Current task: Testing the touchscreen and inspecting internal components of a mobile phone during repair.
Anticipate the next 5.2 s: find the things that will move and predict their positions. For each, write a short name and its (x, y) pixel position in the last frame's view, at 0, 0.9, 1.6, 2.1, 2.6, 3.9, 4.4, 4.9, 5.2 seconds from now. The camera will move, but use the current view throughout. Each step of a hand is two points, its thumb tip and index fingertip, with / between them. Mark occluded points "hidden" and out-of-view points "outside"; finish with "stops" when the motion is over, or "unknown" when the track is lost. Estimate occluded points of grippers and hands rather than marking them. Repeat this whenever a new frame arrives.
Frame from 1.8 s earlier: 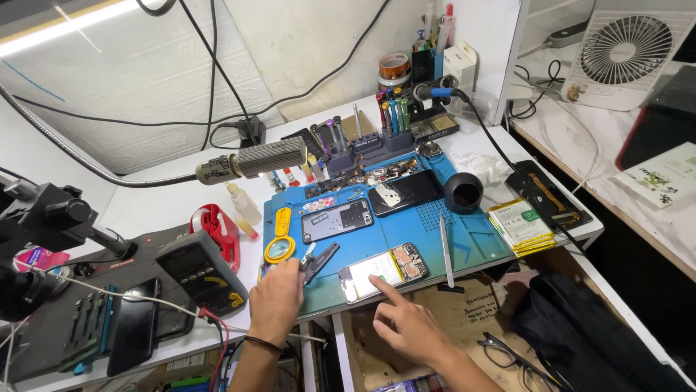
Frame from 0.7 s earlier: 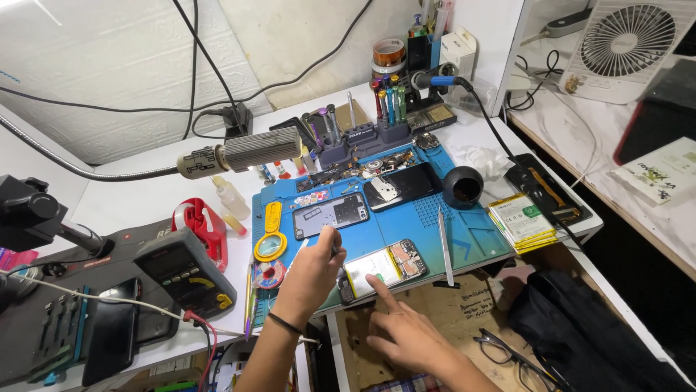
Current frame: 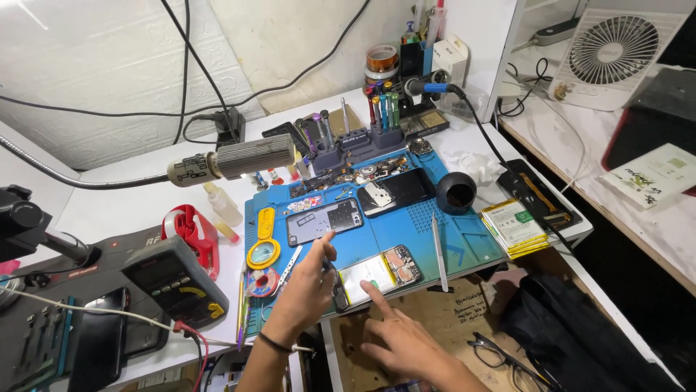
left hand: (332, 274)/(336, 264) (346, 258)/(325, 256) (348, 261)/(321, 254) (351, 261)/(331, 255) (343, 267)/(329, 258) (322, 263)/(318, 260) (333, 261)/(323, 260) (336, 260)/(322, 256) (337, 264)/(331, 258)
right hand: (362, 351)/(370, 352) (362, 350)/(373, 351) (363, 349)/(378, 352) (362, 350)/(371, 349) (362, 351)/(376, 353) (363, 332)/(371, 336) stops

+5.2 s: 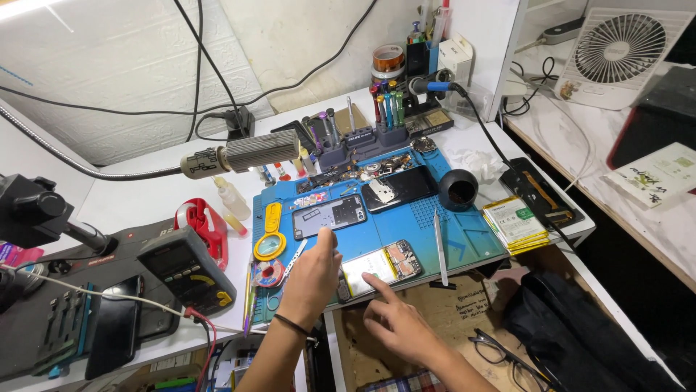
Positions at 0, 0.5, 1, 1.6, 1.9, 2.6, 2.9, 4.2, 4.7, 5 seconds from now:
black precision screwdriver: (334, 254) (332, 255) (332, 256) (331, 259) (330, 255) (336, 270) (312, 266) hidden hidden hidden
left hand: (339, 257)/(332, 251) (346, 250)/(329, 251) (344, 256)/(324, 249) (345, 261)/(327, 251) (329, 253)/(328, 251) (339, 269)/(330, 262) (317, 261)/(317, 246) unknown
right hand: (362, 324)/(371, 330) (361, 325)/(369, 331) (362, 326)/(372, 332) (363, 327)/(372, 331) (361, 327)/(368, 330) (370, 298)/(363, 296) (368, 298)/(373, 311) (336, 203)/(343, 210) (351, 198)/(375, 221) (391, 267)/(393, 288)

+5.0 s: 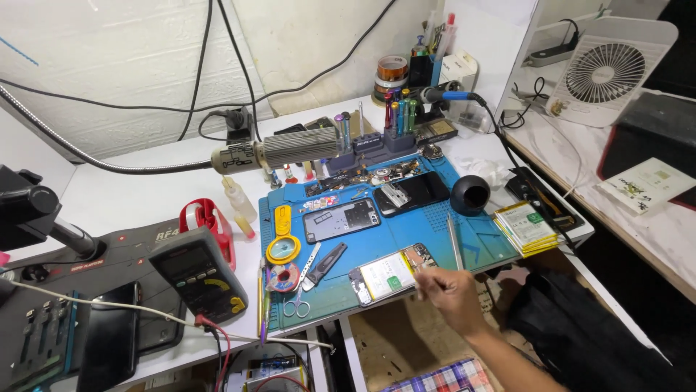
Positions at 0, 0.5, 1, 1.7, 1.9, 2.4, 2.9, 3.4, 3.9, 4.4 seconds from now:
opened phone with exposed battery: (393, 274) (393, 274) (393, 274) (412, 304) (448, 358) (444, 322) (427, 335) (428, 340) stops
small black and silver speaker module: (359, 286) (359, 286) (359, 286) (359, 286) (359, 286) (359, 286) (398, 291) (396, 291) (396, 291) hidden
right hand: (422, 278)/(419, 300) (395, 324)/(386, 324) (384, 360)/(401, 384) (414, 309)/(384, 346) (447, 290)/(387, 324) (459, 291)/(406, 290) (433, 308)/(398, 315) (428, 313)/(396, 327) (425, 309)/(395, 332) (426, 306)/(398, 329)

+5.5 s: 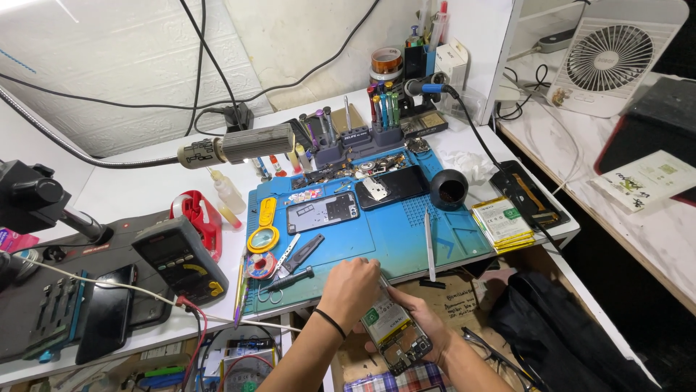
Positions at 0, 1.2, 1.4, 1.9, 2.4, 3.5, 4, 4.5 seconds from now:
opened phone with exposed battery: (389, 322) (388, 317) (392, 313) (396, 308) (395, 302) (386, 302) stops
small black and silver speaker module: hidden (341, 262) (338, 257) (346, 252) (353, 247) stops
left hand: (368, 278)/(367, 282) (340, 259)/(340, 254) (336, 254)/(337, 249) (352, 246)/(349, 248) (349, 262)/(363, 281) (361, 287)/(370, 277) stops
right hand: (389, 286)/(360, 307) (392, 281)/(356, 290) (402, 273)/(359, 282) (410, 271)/(365, 278) (410, 267)/(369, 275) (396, 270)/(375, 279) stops

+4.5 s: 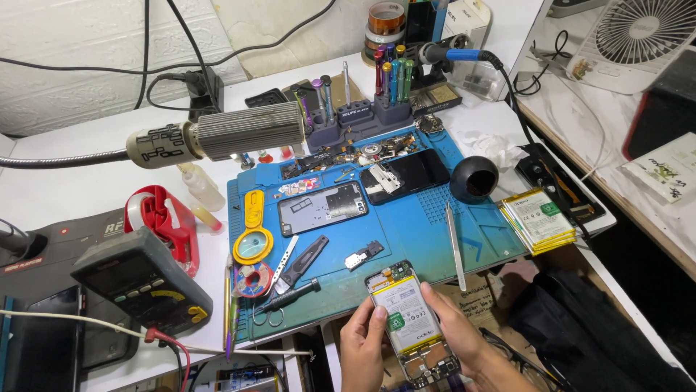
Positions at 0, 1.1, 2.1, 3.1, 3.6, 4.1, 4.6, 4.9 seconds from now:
opened phone with exposed battery: (410, 322) (411, 323) (411, 323) (413, 327) (378, 283) (417, 284) (421, 282) (423, 283)
left hand: (381, 307)/(391, 294) (379, 306)/(389, 292) (378, 313)/(389, 292) (385, 311)/(393, 310) (352, 303)/(361, 290) (417, 330)/(425, 320) (375, 310)/(394, 310) (377, 312)/(393, 308)
right hand: (423, 284)/(392, 297) (422, 285)/(390, 297) (421, 285)/(393, 299) (419, 286)/(386, 301) (468, 264)/(413, 271) (425, 292)/(420, 297) (432, 287)/(421, 274) (434, 287)/(421, 273)

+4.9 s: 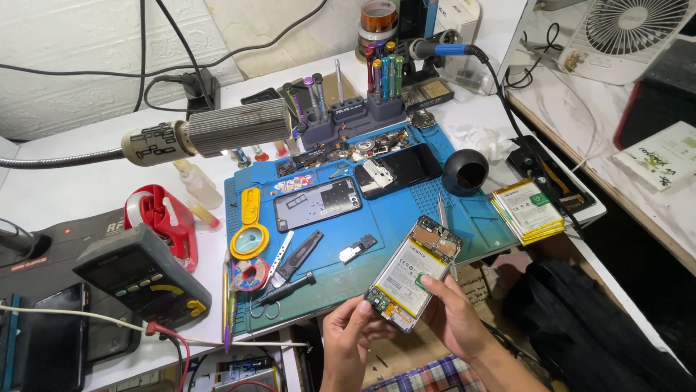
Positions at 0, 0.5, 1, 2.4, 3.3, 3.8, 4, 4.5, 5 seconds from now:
opened phone with exposed battery: (413, 273) (414, 273) (414, 274) (412, 275) (408, 278) (408, 278) (399, 298) (398, 324) (398, 324)
left hand: (368, 302)/(385, 299) (368, 301)/(384, 300) (367, 304)/(381, 296) (368, 303)/(376, 301) (365, 308)/(363, 319) (359, 302)/(368, 308) (348, 294)/(365, 297) (363, 300)/(370, 304) (364, 301)/(372, 301)
right hand: (424, 278)/(413, 265) (423, 279)/(414, 265) (423, 280)/(413, 266) (420, 283)/(409, 271) (415, 287)/(406, 279) (414, 288)/(405, 280) (406, 298)/(398, 296) (400, 315)/(389, 314) (401, 315)/(389, 315)

